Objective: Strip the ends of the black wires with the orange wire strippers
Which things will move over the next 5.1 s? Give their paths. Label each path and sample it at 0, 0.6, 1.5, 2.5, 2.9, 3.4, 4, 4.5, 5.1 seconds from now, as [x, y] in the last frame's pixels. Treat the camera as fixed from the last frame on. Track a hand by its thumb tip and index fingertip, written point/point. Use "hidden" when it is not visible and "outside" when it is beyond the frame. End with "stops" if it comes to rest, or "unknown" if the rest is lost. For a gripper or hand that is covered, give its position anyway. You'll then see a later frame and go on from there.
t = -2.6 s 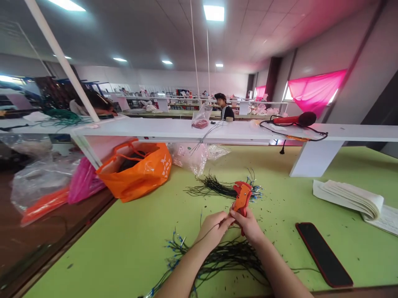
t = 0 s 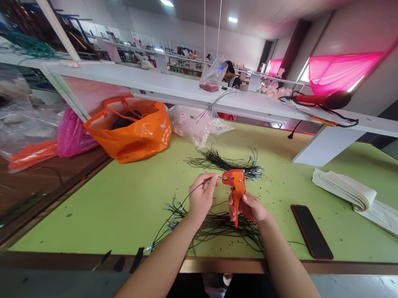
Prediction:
orange wire strippers: [238, 189] [238, 189] [239, 188] [234, 188] [235, 187] [236, 187] [244, 181] [236, 185] [231, 185]
black wire with blue tip: [180, 204] [180, 203] [181, 202] [174, 196] [175, 189] [179, 183] [179, 170] [189, 188] [196, 181]
left hand: [218, 176]/[216, 177] [220, 177]/[218, 179] [220, 177]/[218, 179] [213, 173]/[210, 177] [212, 172]/[207, 174] [205, 169]/[203, 174] [195, 165]/[197, 169] [214, 184]/[222, 185] [214, 182]/[222, 185]
right hand: [242, 196]/[232, 204] [240, 197]/[232, 205] [240, 197]/[234, 205] [236, 195]/[230, 206] [240, 192]/[229, 205] [249, 194]/[227, 207] [251, 187]/[235, 189] [241, 193]/[225, 196] [237, 193]/[222, 196]

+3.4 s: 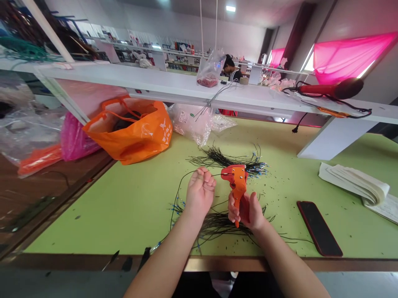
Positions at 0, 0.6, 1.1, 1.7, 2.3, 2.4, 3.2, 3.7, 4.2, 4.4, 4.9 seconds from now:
orange wire strippers: [239, 186] [247, 179] [239, 183] [234, 184] [235, 185] [235, 185] [238, 184] stops
black wire with blue tip: [180, 184] [180, 171] [190, 189] [197, 182] [196, 184] [196, 185] [195, 188] stops
left hand: [206, 169]/[204, 174] [196, 166]/[198, 169] [215, 185]/[225, 184] [215, 182]/[225, 185] [217, 183]/[226, 188] [217, 184]/[226, 189] [218, 187]/[229, 189] [219, 187]/[230, 192] [217, 188]/[228, 192] [217, 188]/[229, 193] [220, 189]/[231, 194]
right hand: [253, 194]/[230, 206] [254, 186]/[238, 188] [244, 193]/[228, 196] [241, 192]/[225, 195] [240, 192]/[227, 197] [240, 193]/[227, 197] [243, 193]/[227, 196] [241, 193]/[229, 198] [244, 192]/[231, 201] [242, 193]/[231, 201] [241, 194]/[234, 203]

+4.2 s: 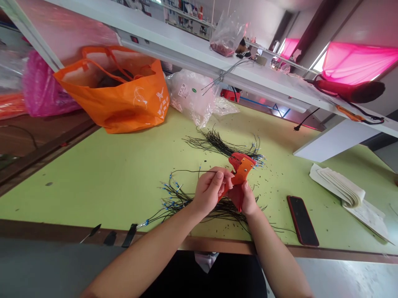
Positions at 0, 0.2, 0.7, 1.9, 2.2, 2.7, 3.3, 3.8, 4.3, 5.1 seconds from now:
orange wire strippers: [240, 172] [240, 173] [241, 175] [242, 174] [242, 174] [243, 174] [244, 175] [245, 175] [255, 171] [300, 175]
black wire with blue tip: [198, 171] [198, 171] [199, 173] [199, 171] [199, 171] [199, 173] [199, 172] [201, 172] [205, 175] hidden
left hand: [221, 173]/[230, 180] [222, 173]/[231, 180] [224, 175]/[233, 182] [223, 174]/[231, 182] [222, 173]/[230, 180] [223, 175]/[230, 183] [223, 175]/[231, 183] [224, 176]/[232, 183] [228, 175]/[234, 183] [223, 199]/[230, 204]
right hand: [246, 182]/[230, 189] [244, 182]/[229, 189] [242, 183]/[232, 190] [243, 181]/[233, 190] [247, 182]/[231, 189] [248, 183]/[232, 191] [246, 183]/[233, 192] [243, 182]/[234, 191] [242, 179]/[240, 176] [294, 180]/[286, 175]

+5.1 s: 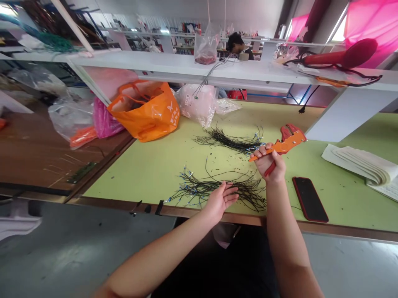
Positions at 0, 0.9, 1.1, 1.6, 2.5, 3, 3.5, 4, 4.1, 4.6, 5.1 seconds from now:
orange wire strippers: [281, 147] [275, 145] [272, 144] [252, 149] [243, 154] [261, 147] [283, 144] [290, 146] [287, 146] [278, 145] [277, 145]
black wire with blue tip: hidden hidden hidden [212, 131] [209, 158] [196, 151] [201, 169] hidden hidden hidden hidden
left hand: [225, 181]/[232, 185] [233, 147]/[234, 150] [235, 138]/[235, 141] [206, 121]/[209, 125] [229, 150]/[229, 161] [208, 143]/[207, 159] [222, 160]/[220, 177] [240, 160]/[237, 165] [233, 149]/[232, 150] [226, 137]/[227, 140] [235, 118]/[238, 115]
right hand: [274, 152]/[270, 150] [270, 147]/[266, 147] [268, 148]/[264, 147] [248, 153]/[243, 152] [233, 162]/[232, 158] [254, 153]/[250, 151] [274, 149]/[272, 146] [280, 148]/[278, 145] [277, 148]/[276, 146] [268, 148]/[265, 145] [266, 148]/[265, 145]

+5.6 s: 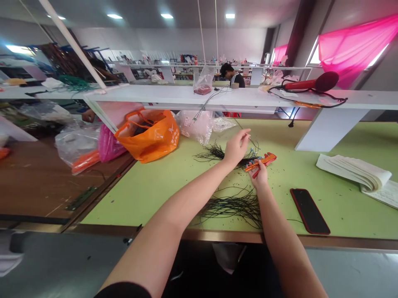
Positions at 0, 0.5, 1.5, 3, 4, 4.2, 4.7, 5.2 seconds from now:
orange wire strippers: [261, 163] [255, 159] [254, 160] [240, 174] [231, 175] [231, 175] [243, 168] [232, 172]
black wire with blue tip: [241, 127] [208, 179] [197, 187] [194, 186] [193, 183] [194, 181] [195, 185] [196, 188]
left hand: [247, 135]/[250, 129] [209, 165]/[222, 154] [219, 169]/[222, 170] [213, 169]/[218, 169] [212, 166]/[216, 173] [200, 161]/[204, 169] [213, 169]/[217, 175] [217, 173]/[221, 177]
right hand: [258, 159]/[257, 161] [251, 162]/[249, 162] [251, 165]/[246, 164] [241, 178]/[236, 187] [237, 181]/[232, 192] [248, 177]/[239, 187] [243, 173]/[233, 176] [232, 178]/[225, 183]

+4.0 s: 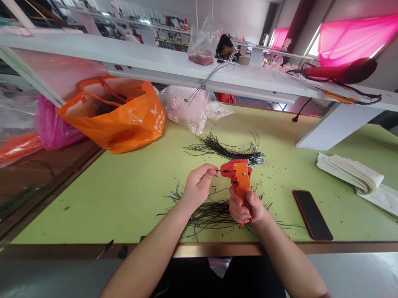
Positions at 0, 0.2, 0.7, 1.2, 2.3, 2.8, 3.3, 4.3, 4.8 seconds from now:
orange wire strippers: [241, 182] [241, 181] [254, 172] [238, 176] [240, 178] [241, 177] [285, 167] [272, 165] [262, 165]
black wire with blue tip: [190, 190] [190, 188] [191, 192] [192, 195] [192, 200] [194, 199] [200, 199] hidden hidden
left hand: [216, 169]/[218, 176] [200, 161]/[203, 169] [217, 172]/[220, 178] [221, 177]/[224, 180] [227, 181]/[228, 189] [228, 183]/[229, 188] [240, 191]/[238, 199] [212, 147]/[209, 145] [219, 118]/[219, 120]
right hand: [250, 192]/[240, 204] [265, 188]/[250, 198] [255, 180]/[240, 181] [239, 184]/[228, 187] [242, 186]/[231, 194] [241, 187]/[235, 196] [300, 170]/[278, 177] [281, 168]/[261, 169] [267, 167]/[252, 169]

